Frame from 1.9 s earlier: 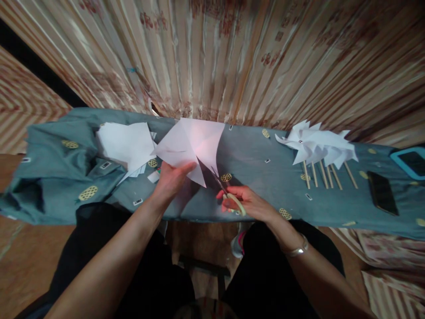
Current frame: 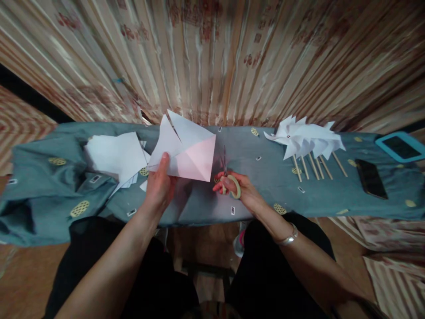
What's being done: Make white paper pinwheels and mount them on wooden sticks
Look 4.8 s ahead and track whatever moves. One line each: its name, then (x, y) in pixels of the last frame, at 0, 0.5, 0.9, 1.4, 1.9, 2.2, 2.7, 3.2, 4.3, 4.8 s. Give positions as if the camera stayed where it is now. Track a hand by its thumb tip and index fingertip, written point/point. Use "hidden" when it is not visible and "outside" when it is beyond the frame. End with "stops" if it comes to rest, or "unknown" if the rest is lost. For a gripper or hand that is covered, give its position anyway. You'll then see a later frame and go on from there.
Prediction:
scissors with pale green handles: (227, 177) (217, 195) stops
right hand: (220, 178)/(217, 180) (210, 209)/(207, 205) (211, 212)/(210, 205) (210, 210)/(209, 205) (210, 210)/(209, 205) (210, 209)/(209, 204) (210, 212)/(210, 205) (208, 211)/(208, 205) (207, 209)/(208, 202) (206, 208)/(209, 201)

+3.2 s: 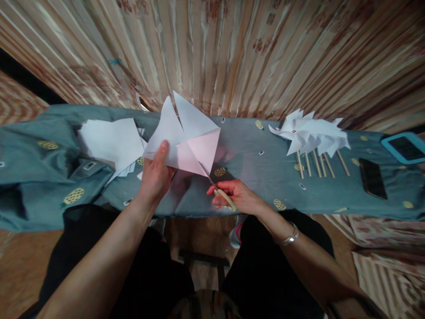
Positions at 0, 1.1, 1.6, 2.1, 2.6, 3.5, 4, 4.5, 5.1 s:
white paper square with diagonal slits: (186, 141) (189, 142) (190, 142) (193, 146) (196, 148) (197, 149) (191, 145) (206, 164) (220, 177)
scissors with pale green handles: (216, 188) (217, 186) (217, 186) (217, 185) (218, 185) (219, 186) (216, 190) (262, 155) (250, 161)
left hand: (166, 142)/(168, 133) (170, 143)/(173, 137) (171, 143)/(173, 138) (175, 148)/(179, 143) (179, 147)/(182, 144) (181, 148)/(182, 143) (174, 144)/(176, 138) (190, 156)/(192, 154) (203, 162)/(207, 165)
right hand: (208, 204)/(208, 198) (206, 202)/(208, 194) (206, 201)/(208, 194) (205, 201)/(209, 192) (207, 198)/(207, 191) (205, 199)/(209, 192) (205, 201)/(206, 200) (248, 161)/(248, 155) (237, 173)/(237, 165)

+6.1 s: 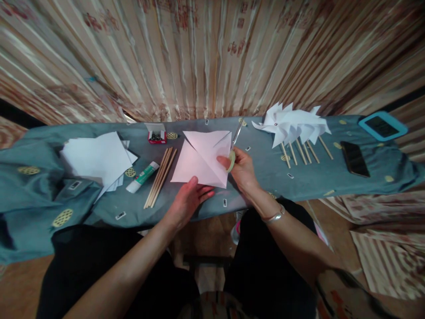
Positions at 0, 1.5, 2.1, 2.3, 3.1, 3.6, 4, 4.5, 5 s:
white paper square with diagonal slits: (203, 158) (172, 153) (173, 153) (172, 153) (172, 153) (172, 153) (172, 153) (179, 155) (183, 158)
scissors with pale green handles: (232, 152) (202, 194) (202, 194) (202, 194) (202, 194) (203, 194) (203, 194) (205, 192) (205, 191)
left hand: (198, 176)/(207, 176) (157, 158)/(164, 153) (158, 158)/(163, 154) (158, 156)/(163, 154) (157, 158)/(162, 154) (158, 156)/(162, 153) (157, 158)/(161, 155) (165, 160)/(167, 155) (167, 161)/(172, 157)
right hand: (217, 156)/(221, 153) (194, 203)/(196, 205) (194, 203)/(196, 205) (193, 205)/(197, 205) (192, 206)/(196, 204) (193, 207)/(197, 204) (192, 207)/(198, 203) (193, 200)/(197, 201) (193, 200)/(196, 201)

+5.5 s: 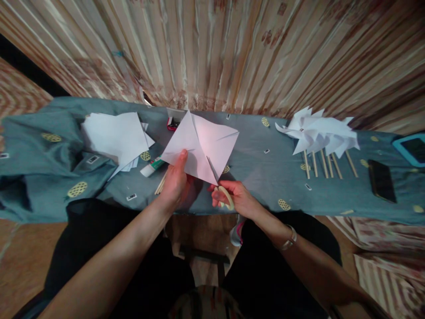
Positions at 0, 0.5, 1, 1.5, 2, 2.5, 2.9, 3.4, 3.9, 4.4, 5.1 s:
white paper square with diagonal slits: (201, 148) (200, 147) (201, 148) (204, 151) (204, 150) (204, 151) (203, 151) (200, 149) (207, 152) (227, 171) (221, 170)
scissors with pale green handles: (220, 187) (219, 186) (220, 186) (221, 186) (222, 187) (221, 187) (221, 186) (220, 189) (269, 168) (268, 159) (268, 160)
left hand: (185, 150)/(189, 145) (185, 149)/(189, 146) (187, 149)/(191, 147) (190, 151)/(192, 148) (190, 153)/(193, 147) (189, 152)/(192, 147) (189, 152)/(192, 147) (184, 149)/(188, 144) (192, 153)/(197, 149) (225, 172)/(221, 171) (220, 198)/(226, 188)
right hand: (207, 196)/(210, 196) (205, 197)/(211, 194) (206, 196)/(210, 194) (207, 196)/(214, 188) (206, 195)/(212, 191) (206, 194)/(213, 193) (206, 194)/(213, 192) (211, 198)/(214, 193) (261, 171)/(270, 163) (267, 166)/(275, 160) (223, 180)/(222, 167)

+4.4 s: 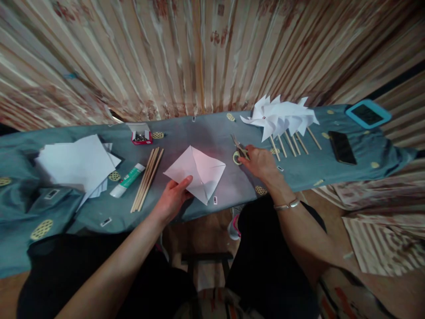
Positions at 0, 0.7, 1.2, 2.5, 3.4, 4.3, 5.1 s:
left hand: (195, 176)/(194, 175) (199, 201)/(204, 190) (196, 203)/(209, 197) (194, 189)/(197, 180) (188, 182)/(196, 174) (195, 182)/(200, 175) (194, 183)/(200, 175)
right hand: (239, 160)/(246, 152) (200, 182)/(196, 170) (204, 186)/(195, 171) (210, 167)/(204, 160) (203, 160)/(197, 153) (196, 156)/(188, 153) (197, 150)/(189, 140)

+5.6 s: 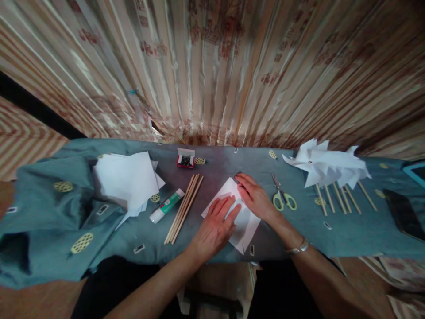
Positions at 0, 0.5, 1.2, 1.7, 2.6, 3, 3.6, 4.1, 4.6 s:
green and white glue stick: (169, 203) (169, 203) (169, 203) (202, 195) (246, 209) (257, 199) (261, 196) (258, 200) (258, 201)
white glue stick cap: (156, 215) (156, 215) (156, 215) (187, 189) (229, 213) (218, 206) (182, 192) (171, 200) (171, 200)
left hand: (234, 224)/(241, 208) (240, 232)/(245, 222) (242, 267)/(238, 270) (236, 251)/(235, 257) (233, 221)/(227, 208) (221, 209)/(217, 197) (181, 195)/(184, 186) (238, 238)/(246, 224) (240, 243)/(243, 225)
right hand: (240, 187)/(232, 178) (241, 184)/(238, 177) (177, 212)/(165, 197) (201, 205)/(199, 195) (244, 214)/(241, 204) (257, 198)/(254, 199) (257, 194)/(255, 198) (258, 197)/(256, 199) (255, 201)/(254, 199)

